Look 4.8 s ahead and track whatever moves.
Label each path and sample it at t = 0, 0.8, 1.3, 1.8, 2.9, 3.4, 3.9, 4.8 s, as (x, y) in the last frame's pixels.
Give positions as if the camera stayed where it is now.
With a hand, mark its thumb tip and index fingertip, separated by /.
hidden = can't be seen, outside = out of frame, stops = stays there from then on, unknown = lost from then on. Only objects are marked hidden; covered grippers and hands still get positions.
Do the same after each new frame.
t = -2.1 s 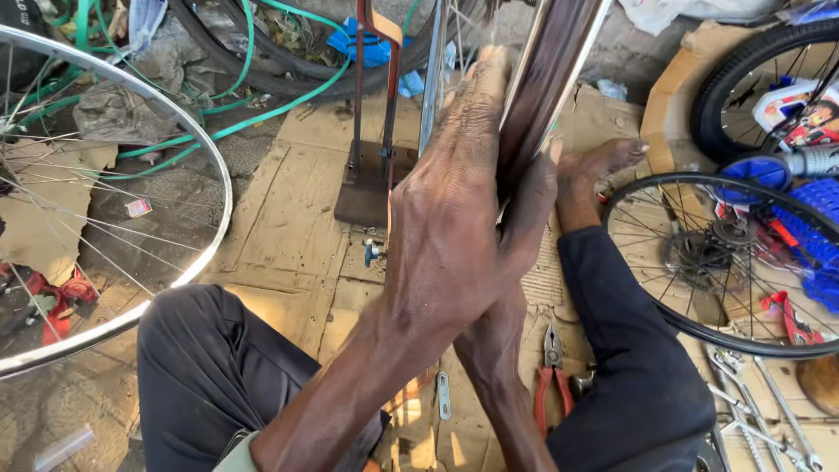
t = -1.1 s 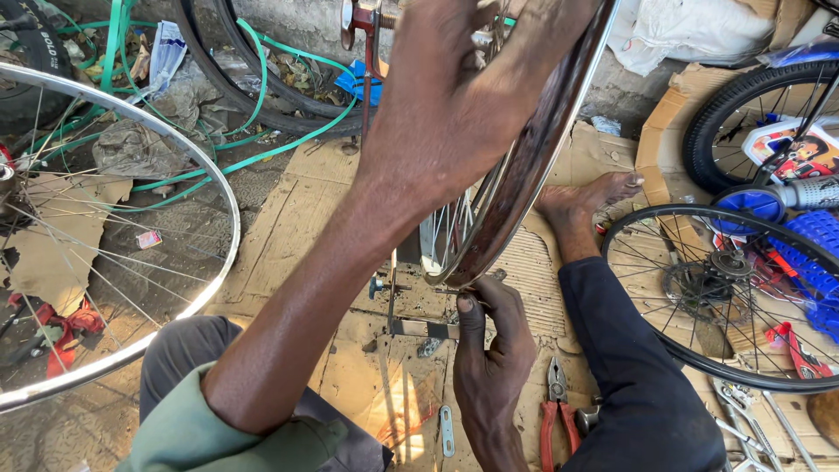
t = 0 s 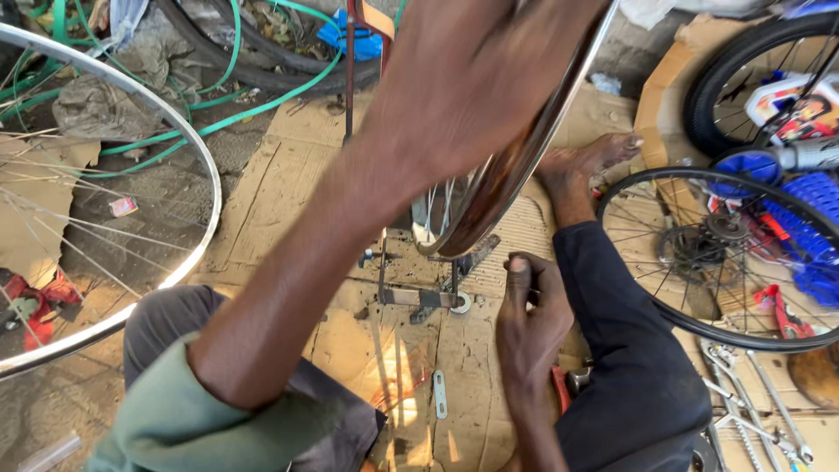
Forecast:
rusty chrome bicycle wheel: (520, 88) (493, 101) (493, 101) (493, 101) (493, 101) (493, 101) (493, 101) (484, 106)
right hand: (521, 266)/(514, 265) (466, 272)/(464, 260) (483, 250)/(471, 253) (477, 236)/(471, 218) (517, 218)/(484, 230) (498, 234)/(479, 238) (466, 281)/(438, 224) (473, 281)/(448, 235)

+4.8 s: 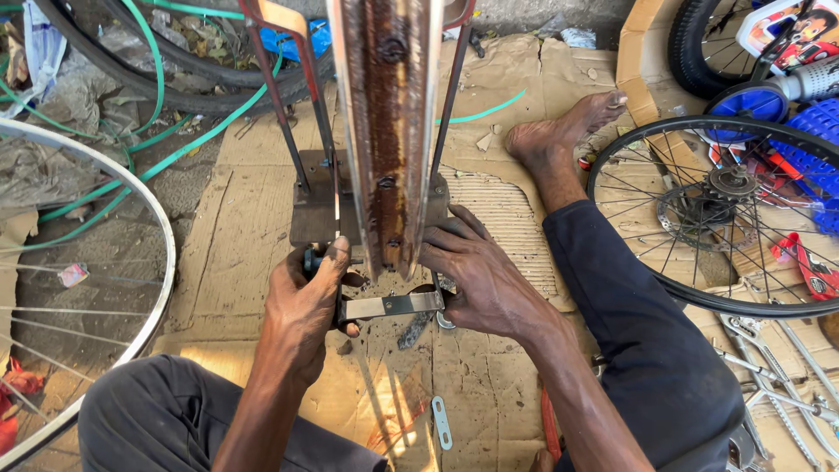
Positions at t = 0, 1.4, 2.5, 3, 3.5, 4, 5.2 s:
rusty chrome bicycle wheel: (391, 131) (395, 164) (392, 156) (386, 159) (373, 153) (379, 144) (388, 163)
round silver spoke wrench: (444, 320) (444, 320) (497, 265) (463, 285) (488, 279) (507, 274) (500, 273)
left hand: (343, 240)/(348, 258) (394, 180)/(410, 115) (397, 240)/(362, 250) (392, 252)/(385, 258) (387, 249)/(382, 259) (349, 194)/(300, 45) (391, 286)/(367, 260)
right hand: (453, 305)/(414, 257) (472, 276)/(472, 239) (493, 280)/(506, 259) (461, 301)/(463, 275) (446, 308)/(438, 281) (505, 280)/(515, 262) (487, 280)/(493, 262)

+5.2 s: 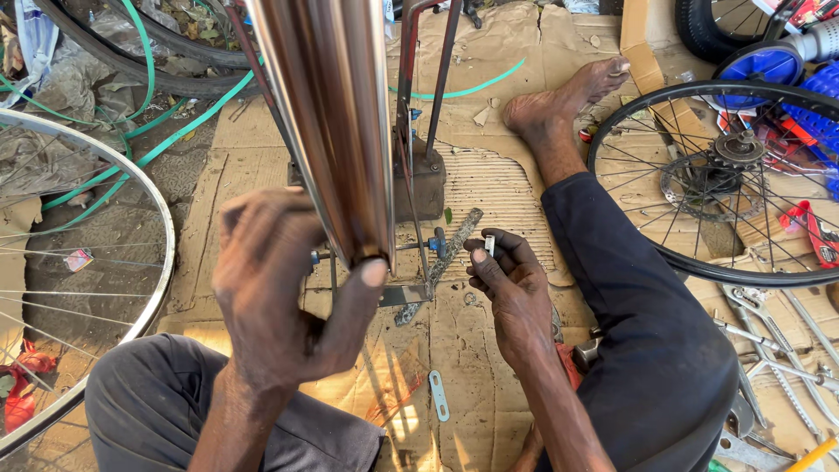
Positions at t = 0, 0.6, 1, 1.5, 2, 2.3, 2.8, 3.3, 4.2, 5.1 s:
rusty chrome bicycle wheel: (334, 125) (334, 129) (342, 111) (346, 129) (327, 130) (313, 132) (320, 128) (297, 120) (315, 106) (310, 96)
round silver spoke wrench: (489, 246) (485, 249) (485, 251) (479, 254) (478, 255) (476, 253) (477, 254) (474, 257) (478, 234) (443, 218)
left hand: (371, 255)/(348, 232) (249, 129)/(313, 94) (218, 191)/(306, 147) (315, 249)/(366, 238) (377, 279)/(359, 256) (370, 282)/(363, 271) (356, 274)/(339, 245) (367, 271)/(361, 250) (372, 278)/(358, 259) (369, 282)/(354, 263)
right hand: (478, 254)/(484, 237) (473, 257)/(478, 244) (473, 260)/(479, 247) (465, 263)/(471, 251) (465, 263)/(471, 252) (463, 264)/(471, 253) (463, 264)/(471, 253) (460, 266)/(468, 251) (457, 260)/(479, 212) (425, 250)/(445, 191)

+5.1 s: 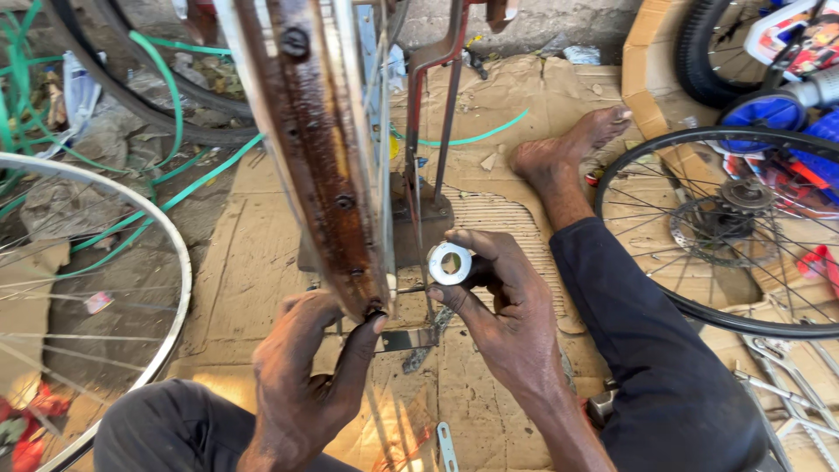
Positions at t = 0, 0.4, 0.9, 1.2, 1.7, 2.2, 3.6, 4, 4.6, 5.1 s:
rusty chrome bicycle wheel: (328, 151) (360, 139) (378, 35) (418, 78) (419, 120) outside (381, 40) outside (401, 58) (392, 52)
round silver spoke wrench: (450, 264) (430, 236) (350, 80) (358, 77) (372, 70) (388, 63) (476, 115) hidden hidden hidden
left hand: (377, 325)/(364, 306) (378, 321)/(359, 279) (378, 250)/(335, 153) (388, 156)/(324, 33) (389, 98)/outside (336, 106)/outside (386, 219)/(365, 159) (384, 199)/(339, 123) outside outside
right hand: (433, 294)/(453, 237) (417, 273)/(426, 207) (398, 132)/(400, 92) (432, 60)/(417, 80) (426, 36)/outside (403, 66)/(418, 45) (458, 145)/(520, 85) (407, 99)/(416, 5) outside outside

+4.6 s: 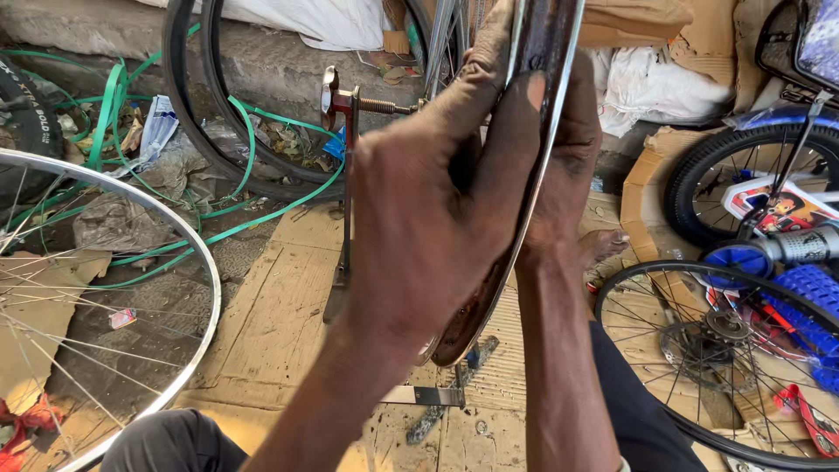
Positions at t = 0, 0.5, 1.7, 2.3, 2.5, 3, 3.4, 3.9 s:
rusty chrome bicycle wheel: (518, 170) (515, 165) (495, 177) (499, 178) (500, 161) (504, 161) (502, 186) (495, 182)
left hand: (523, 115)/(523, 91) (516, 127)/(500, 60) (510, 94)/(484, 13) outside outside outside outside/(499, 32) outside/(498, 27)
right hand: (521, 117)/(538, 84) (557, 104)/(527, 102) (509, 97)/(512, 70) (536, 134)/(530, 113) (511, 148)/(528, 119) (494, 153)/(518, 141) (509, 113)/(536, 153) (509, 161)/(511, 124)

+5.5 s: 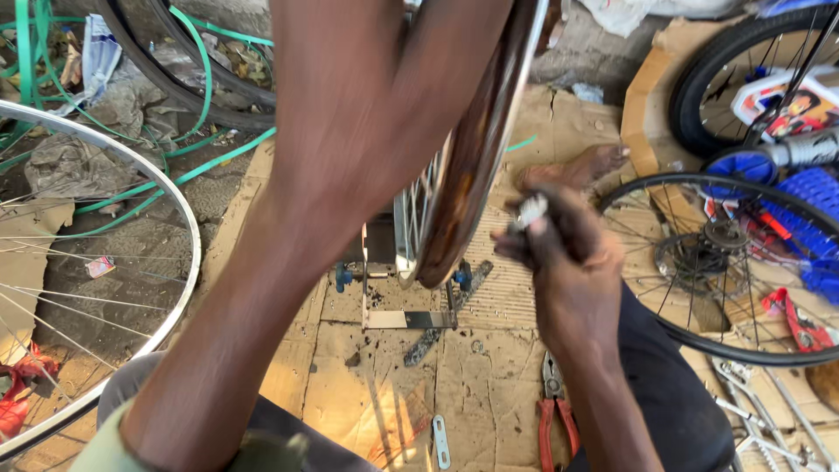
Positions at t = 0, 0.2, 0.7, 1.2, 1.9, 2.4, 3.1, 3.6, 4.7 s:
rusty chrome bicycle wheel: hidden (454, 151) (430, 157) (426, 161) (430, 162) (422, 160) (412, 146) (403, 149) (409, 120)
round silver spoke wrench: (530, 212) (511, 293) (467, 325) (465, 326) (465, 326) (464, 326) (462, 329) (470, 326) (479, 248)
right hand: (532, 225)/(529, 190) (512, 300)/(504, 271) (444, 344)/(459, 305) (443, 344)/(459, 306) (444, 345)/(458, 305) (442, 346)/(459, 305) (441, 348)/(455, 307) (451, 342)/(466, 305) (465, 275)/(493, 220)

